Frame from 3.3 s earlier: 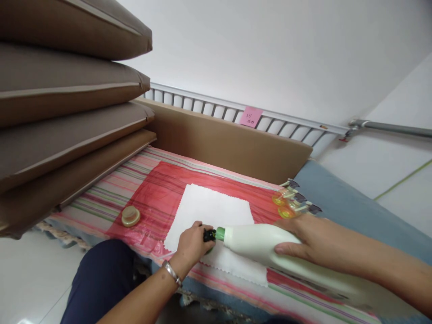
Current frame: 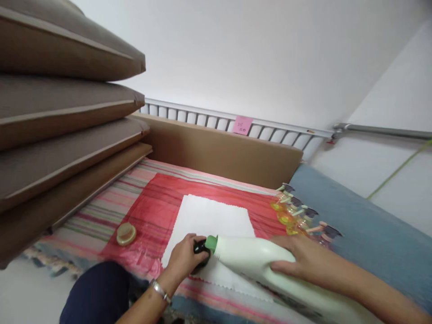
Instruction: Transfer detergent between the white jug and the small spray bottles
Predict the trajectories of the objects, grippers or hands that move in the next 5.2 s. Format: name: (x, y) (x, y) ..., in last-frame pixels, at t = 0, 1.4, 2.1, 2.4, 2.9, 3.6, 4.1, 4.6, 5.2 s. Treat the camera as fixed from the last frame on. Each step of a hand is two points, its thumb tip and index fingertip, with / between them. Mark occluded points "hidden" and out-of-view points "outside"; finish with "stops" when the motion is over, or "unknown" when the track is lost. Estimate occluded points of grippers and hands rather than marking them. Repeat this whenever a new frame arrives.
white detergent jug: (283, 272) (240, 204) stops
dark green bottle: (200, 256) (216, 233) (238, 237) (230, 244) (235, 242) (240, 238) (241, 237) (235, 237) (236, 241)
black pump head with tube: hidden hidden (221, 196) (220, 184) (234, 210) (231, 206) (231, 207) (226, 206) (231, 209)
right hand: (273, 263)/(271, 260) (237, 238)/(225, 229) (251, 237)/(241, 233) (247, 242)/(230, 235) (253, 242)/(233, 232) (255, 238)/(237, 230) (258, 239)/(239, 229) (248, 236)/(231, 229) (248, 235)/(230, 232)

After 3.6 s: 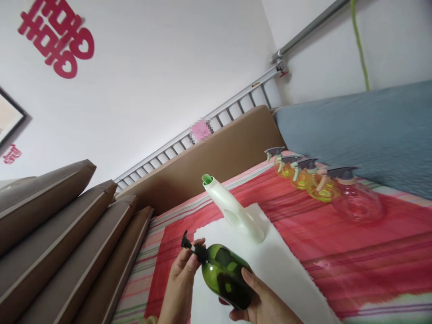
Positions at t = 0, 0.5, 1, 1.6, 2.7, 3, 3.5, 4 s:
dark green bottle: (228, 276) (225, 278) (225, 278) (226, 284) (226, 284) (227, 288) (228, 290) (228, 292)
black pump head with tube: (194, 248) (189, 252) (190, 251) (191, 253) (192, 252) (194, 251) (194, 254) (192, 256)
left hand: (196, 251)/(199, 241) (196, 257)/(197, 239) (198, 259)/(199, 245) (198, 257)/(202, 247) (196, 257)/(188, 234) (196, 258)/(189, 232) (197, 261)/(193, 237) (201, 267)/(202, 254)
right hand: (242, 266)/(228, 262) (241, 268)/(226, 262) (237, 266)/(222, 266) (238, 265)/(218, 274) (237, 260)/(220, 286) (237, 262)/(219, 295) stops

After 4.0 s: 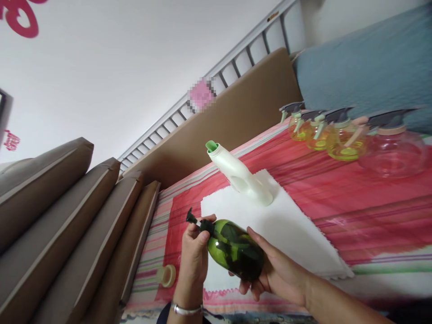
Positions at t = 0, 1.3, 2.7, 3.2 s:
dark green bottle: (236, 249) (231, 259) (217, 271) (245, 249)
black pump head with tube: (198, 221) (197, 235) (193, 253) (242, 227)
left hand: (208, 230)/(209, 219) (210, 248)/(210, 230) (213, 261)/(205, 249) (226, 259)/(219, 243)
right hand: (246, 228)/(227, 251) (237, 239)/(229, 257) (194, 253)/(191, 250) (242, 225)/(241, 224)

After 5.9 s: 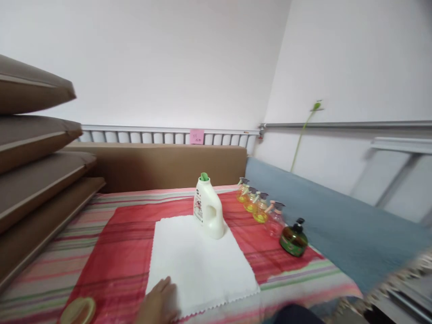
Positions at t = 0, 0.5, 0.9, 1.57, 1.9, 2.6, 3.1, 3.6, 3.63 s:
left hand: (169, 315)/(173, 285) (167, 247)/(164, 230) (143, 238)/(133, 222) (148, 236)/(137, 219) (138, 236)/(128, 220) (153, 238)/(140, 221) (145, 240)/(136, 223) (150, 247)/(147, 231) (150, 247)/(148, 232)

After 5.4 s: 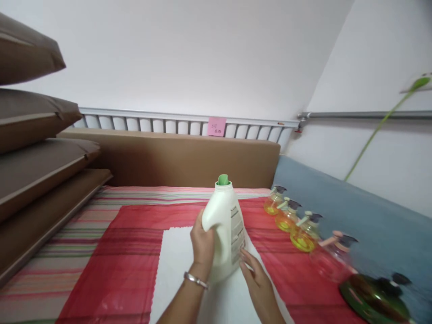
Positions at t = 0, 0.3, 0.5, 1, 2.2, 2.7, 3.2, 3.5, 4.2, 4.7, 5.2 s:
white detergent jug: (223, 230) (220, 283) outside outside (210, 298) (206, 305) stops
dark green bottle: (373, 301) (373, 301) (373, 301) (373, 301) (373, 301) outside outside outside hidden outside outside
black pump head with tube: (396, 283) (396, 283) (396, 283) (396, 283) (396, 283) (344, 295) (301, 305) outside outside outside outside
left hand: (213, 227)/(206, 209) (185, 268)/(180, 247) (170, 311)/(167, 285) outside/(181, 290) (174, 289)/(172, 266) outside/(130, 307) outside unknown

